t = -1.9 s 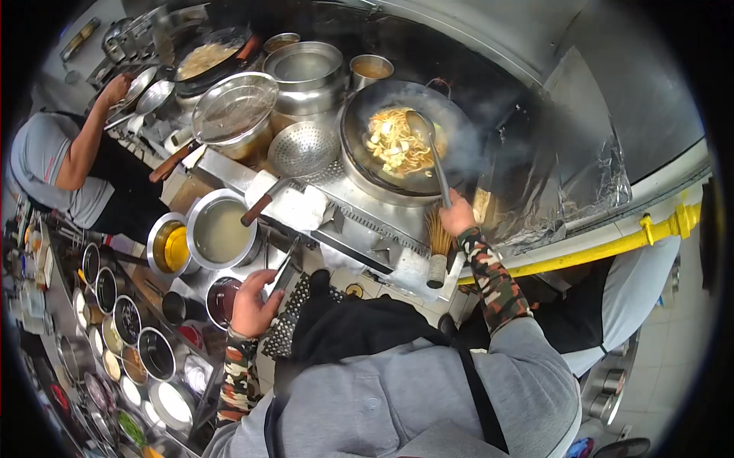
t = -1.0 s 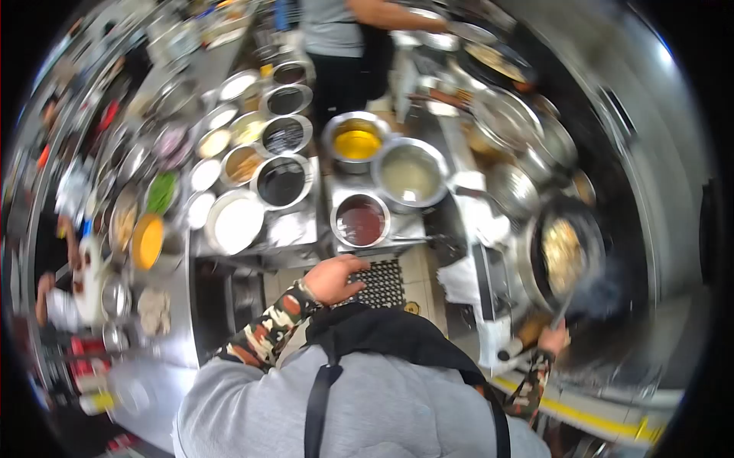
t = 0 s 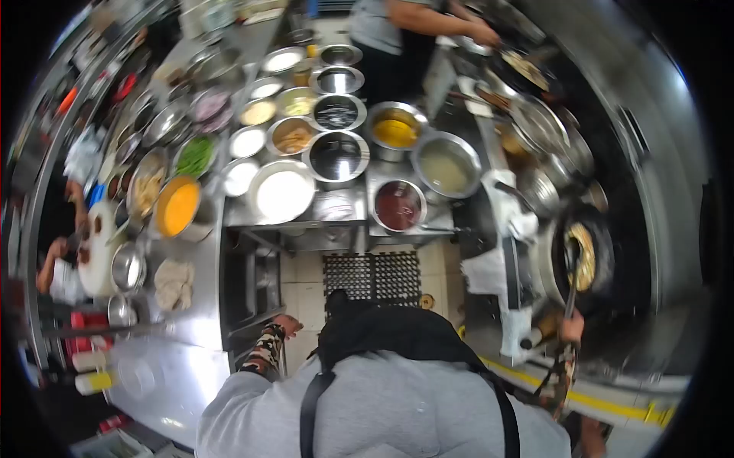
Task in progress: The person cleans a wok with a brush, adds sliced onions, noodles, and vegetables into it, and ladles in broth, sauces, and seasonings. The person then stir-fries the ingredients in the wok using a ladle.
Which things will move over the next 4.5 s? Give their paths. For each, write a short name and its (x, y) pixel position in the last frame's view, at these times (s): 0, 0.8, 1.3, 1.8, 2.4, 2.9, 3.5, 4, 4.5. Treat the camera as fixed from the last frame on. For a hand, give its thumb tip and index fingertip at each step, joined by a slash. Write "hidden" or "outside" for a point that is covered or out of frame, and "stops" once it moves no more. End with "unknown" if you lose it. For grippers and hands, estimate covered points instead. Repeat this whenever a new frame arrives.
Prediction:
long steel ladle with wooden grip: (572, 281) (593, 283) (597, 286) (597, 305) (591, 286) (584, 294) (575, 294) stops
left hand: (299, 324)/(298, 327) (324, 319)/(323, 321) (319, 323)/(318, 324) (339, 301)/(338, 301) (314, 323)/(314, 322) (313, 325)/(311, 326) (64, 314)/(53, 332) (103, 262)/(97, 260) (70, 315)/(64, 305)
right hand: (562, 315)/(568, 302) (577, 310)/(580, 303) (588, 321)/(595, 307) (583, 343)/(593, 331) (575, 308)/(579, 301) (571, 305)/(582, 295) (447, 295)/(454, 280) (423, 371)/(426, 376) (405, 288)/(411, 288)

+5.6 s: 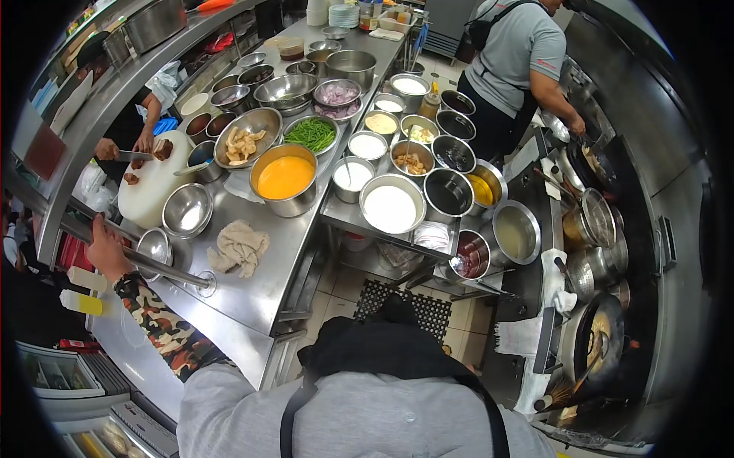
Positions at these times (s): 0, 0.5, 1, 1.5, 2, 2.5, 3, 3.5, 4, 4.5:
long steel ladle with wooden grip: (592, 362) (592, 362) (592, 362) (592, 362) (592, 362) (598, 359) (603, 357) (613, 353) (610, 346) (621, 353)
left hand: (100, 217)/(104, 211) (103, 212)/(108, 219) (104, 234)/(97, 216) (170, 183)/(155, 173) (138, 195)/(120, 192) (135, 232)/(90, 266) (535, 277)/(546, 241) (575, 291)/(586, 270) (594, 265)/(604, 254) (598, 280)/(607, 272)
right hand: (453, 364)/(453, 366) (453, 365)/(453, 368) (452, 372)/(458, 372) (448, 370)/(454, 376) (456, 372)/(457, 374) (516, 353)/(519, 348) (587, 362)/(589, 363) (591, 372)/(597, 371) (593, 371)/(591, 373) (606, 376)/(602, 375)

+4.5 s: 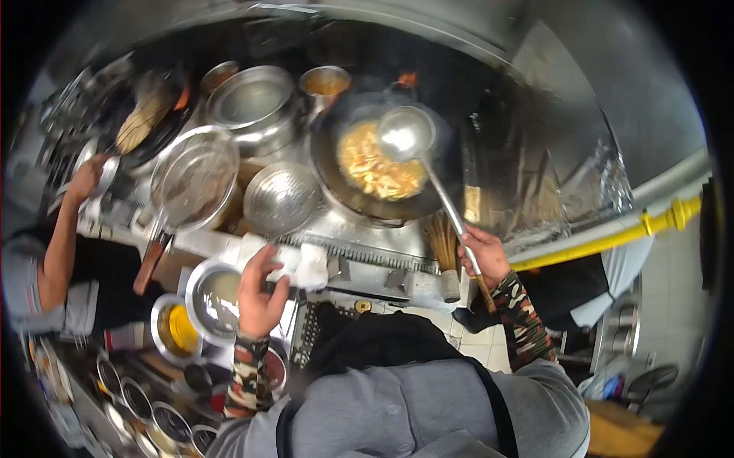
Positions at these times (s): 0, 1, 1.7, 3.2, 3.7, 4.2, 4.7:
long steel ladle with wooden grip: (434, 180) (417, 172) stops
left hand: (281, 280)/(268, 248) outside outside (261, 452)/(265, 454) (261, 448)/(264, 449) (264, 457)/outside (254, 454)/(255, 454)
right hand: (462, 237)/(455, 228) (364, 287)/(350, 260) (307, 380)/(284, 367) (375, 327)/(364, 308) (364, 331)/(354, 312) (362, 331)/(353, 314) (357, 336)/(346, 321)

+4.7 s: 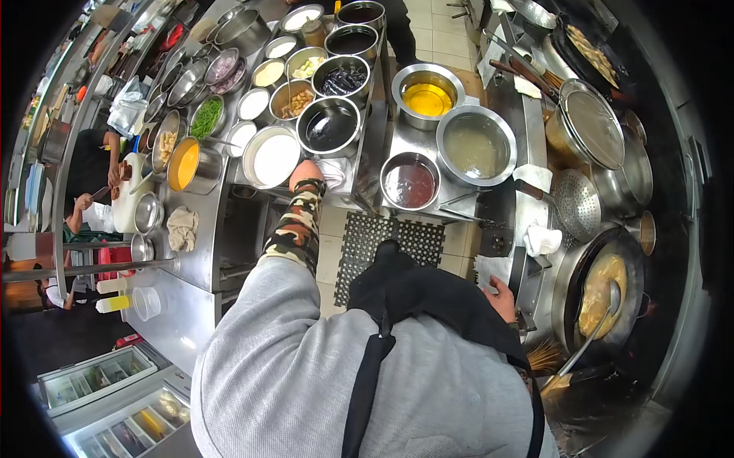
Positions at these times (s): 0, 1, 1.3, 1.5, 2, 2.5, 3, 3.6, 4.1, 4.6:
small metal tasting spoon: hidden (586, 295) (628, 295) (606, 296) (608, 299) (634, 366) outside (323, 186) (327, 180) hidden
left hand: (312, 170)/(311, 171) (586, 294)/(581, 304) (583, 305)/(577, 314) (550, 291)/(547, 293) (505, 261)/(504, 263) (470, 257)/(473, 252) (301, 260)/(311, 251) (236, 288)/(240, 280) (253, 288)/(255, 276) (320, 289)/(324, 278)
right hand: (482, 288)/(491, 276) (571, 319)/(584, 308) (621, 316)/(619, 313) (609, 307)/(607, 305) (609, 315)/(606, 313) (658, 391)/(652, 385) outside (338, 197)/(337, 198) (335, 178)/(332, 181) (571, 361)/(578, 360)

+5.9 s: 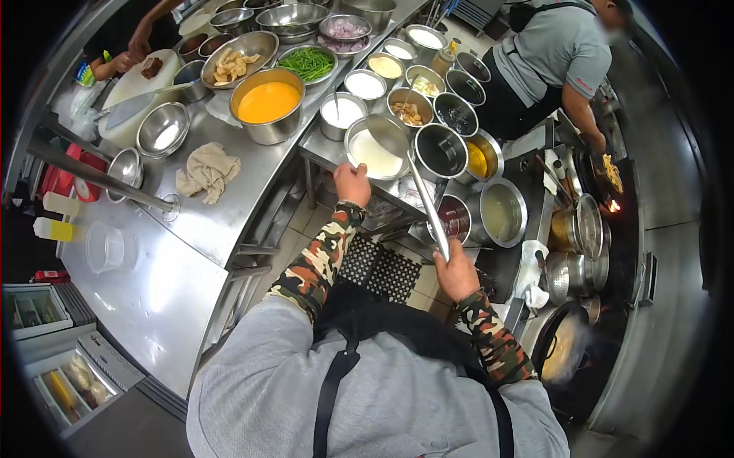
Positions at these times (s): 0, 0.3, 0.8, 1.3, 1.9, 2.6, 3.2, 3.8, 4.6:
long steel ladle with wooden grip: (417, 183) (414, 193) (414, 191) (425, 183) (430, 182) (428, 182) (413, 198) stops
right hand: (439, 255)/(450, 247) (434, 275)/(444, 265) (429, 269)/(437, 259) (441, 261)/(448, 249) (450, 258)/(457, 246) (457, 255)/(460, 241) (434, 280)/(439, 265) (432, 277)/(438, 266) (452, 275)/(455, 260)

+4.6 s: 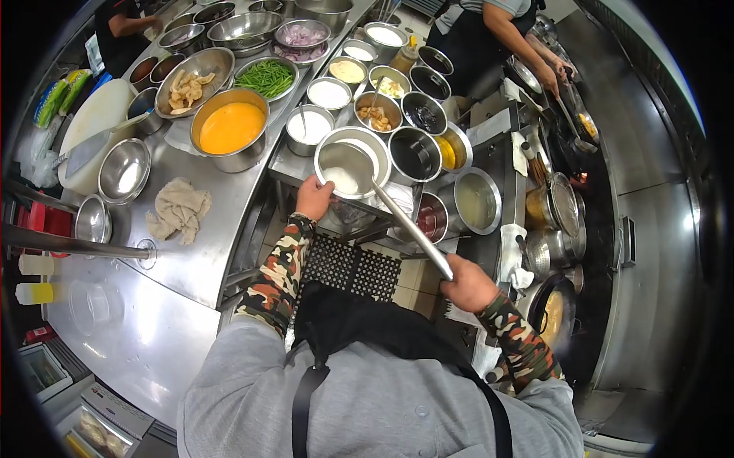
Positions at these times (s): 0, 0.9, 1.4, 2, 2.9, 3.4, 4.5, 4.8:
long steel ladle with wooden grip: (390, 204) (389, 199) (391, 208) (394, 203) (421, 221) (556, 314) (556, 345) (558, 341)
left hand: (333, 181)/(333, 178) (333, 182)/(334, 181) (337, 182)/(337, 183) (335, 183)/(334, 185) (335, 182)/(334, 187) (442, 286)/(440, 278) (491, 317)/(480, 314) (509, 298)/(500, 293)
right hand: (446, 283)/(446, 267) (426, 274)/(431, 264) (440, 285)/(443, 273) (424, 268)/(427, 242) (461, 271)/(443, 257) (556, 364)/(550, 350) (544, 355)/(543, 355) (548, 345)/(547, 347)

